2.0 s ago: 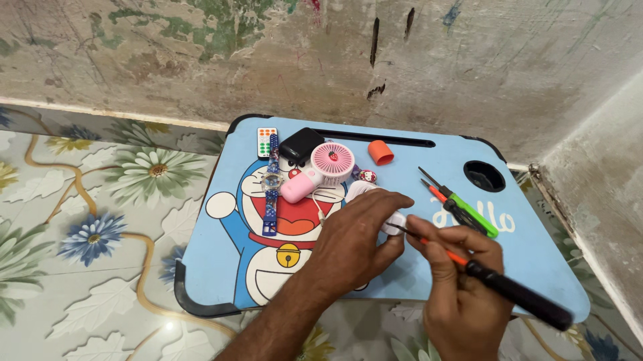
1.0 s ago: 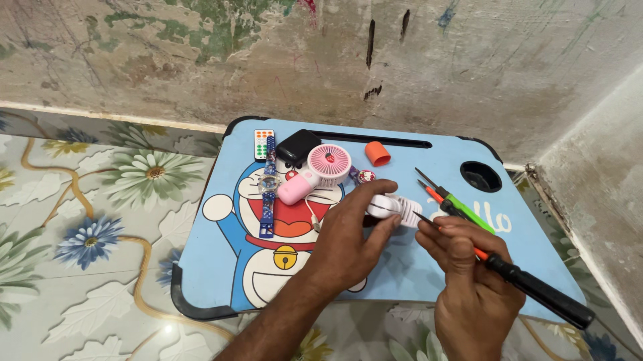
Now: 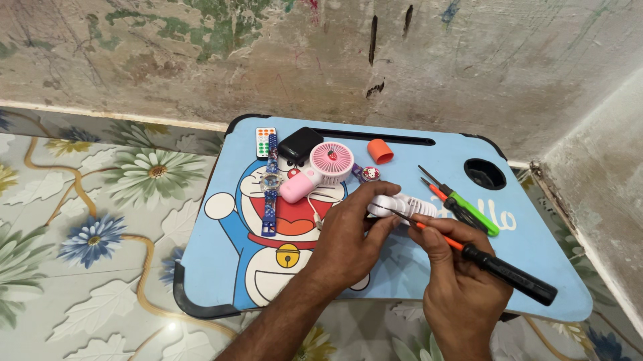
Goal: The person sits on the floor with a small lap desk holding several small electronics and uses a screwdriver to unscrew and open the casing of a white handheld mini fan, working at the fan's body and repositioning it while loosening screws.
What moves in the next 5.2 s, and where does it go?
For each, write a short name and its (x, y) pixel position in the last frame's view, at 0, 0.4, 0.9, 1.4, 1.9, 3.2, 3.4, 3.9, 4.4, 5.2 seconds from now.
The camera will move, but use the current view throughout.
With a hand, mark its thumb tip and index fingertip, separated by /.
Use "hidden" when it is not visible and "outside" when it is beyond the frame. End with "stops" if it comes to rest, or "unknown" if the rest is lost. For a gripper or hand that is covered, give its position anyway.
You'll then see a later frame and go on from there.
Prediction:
black and orange screwdriver: (472, 253) (471, 255) (462, 255) (459, 258) (469, 262) (460, 253) (454, 257) (452, 258) (449, 258) (458, 261)
left hand: (397, 218)/(396, 190) (398, 222)/(398, 193) (395, 224)/(397, 192) (394, 225)/(397, 192) (394, 223)/(392, 195) (390, 219)/(392, 198) (386, 221)/(390, 200) (388, 221)/(391, 199) (387, 223)/(389, 198) (380, 221)/(386, 201)
right hand: (431, 233)/(433, 224) (427, 232)/(433, 224) (423, 237)/(428, 226) (422, 237)/(427, 227) (427, 241)/(443, 235) (422, 237)/(432, 234) (417, 238)/(426, 234) (418, 239)/(423, 233) (416, 239)/(421, 235) (422, 243)/(434, 236)

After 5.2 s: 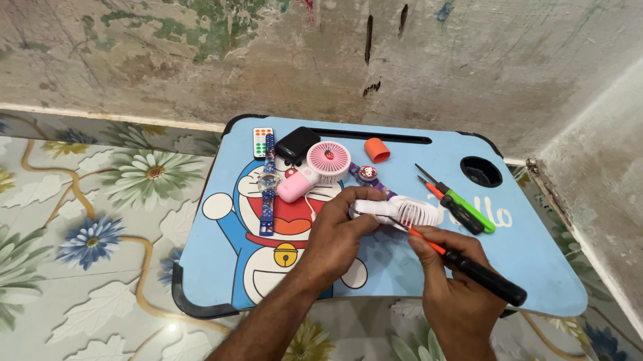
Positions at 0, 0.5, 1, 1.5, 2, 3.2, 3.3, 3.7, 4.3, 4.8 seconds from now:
black and orange screwdriver: (452, 258) (452, 253) (454, 254) (450, 256) (450, 263) (451, 260) (465, 264) (504, 252) (443, 201) (431, 208)
left hand: (375, 220)/(380, 199) (373, 219)/(380, 200) (375, 220)/(381, 201) (377, 225)/(383, 204) (376, 224)/(383, 202) (374, 226)/(379, 202) (373, 224)/(379, 201) (373, 223)/(376, 201) (368, 230)/(372, 202) (368, 225)/(365, 198)
right hand: (417, 240)/(429, 233) (417, 234)/(428, 232) (420, 232)/(431, 238) (416, 237)/(427, 236) (414, 240)/(430, 239) (417, 244)/(432, 241) (429, 243)/(445, 240) (467, 234)/(475, 236) (446, 223)/(448, 212) (438, 220)/(442, 210)

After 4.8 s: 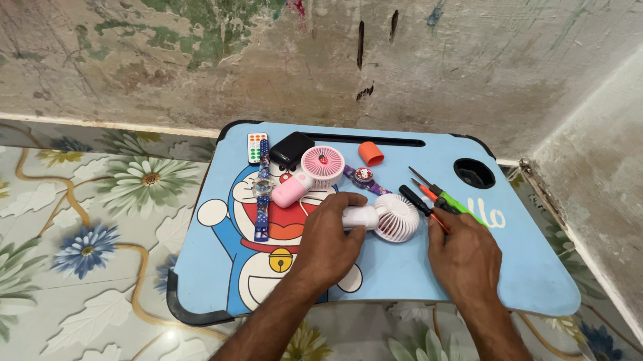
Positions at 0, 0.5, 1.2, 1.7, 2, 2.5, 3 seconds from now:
black and orange screwdriver: (425, 209) (421, 208) (405, 192) stops
white fan casing cover: hidden hidden hidden hidden hidden (369, 215) (359, 201)
right hand: (432, 221)/(436, 210) (427, 226)/(434, 209) (382, 246)/(410, 196) (383, 245)/(410, 198) (384, 245)/(411, 197) (386, 245)/(413, 197) (390, 244)/(420, 198)

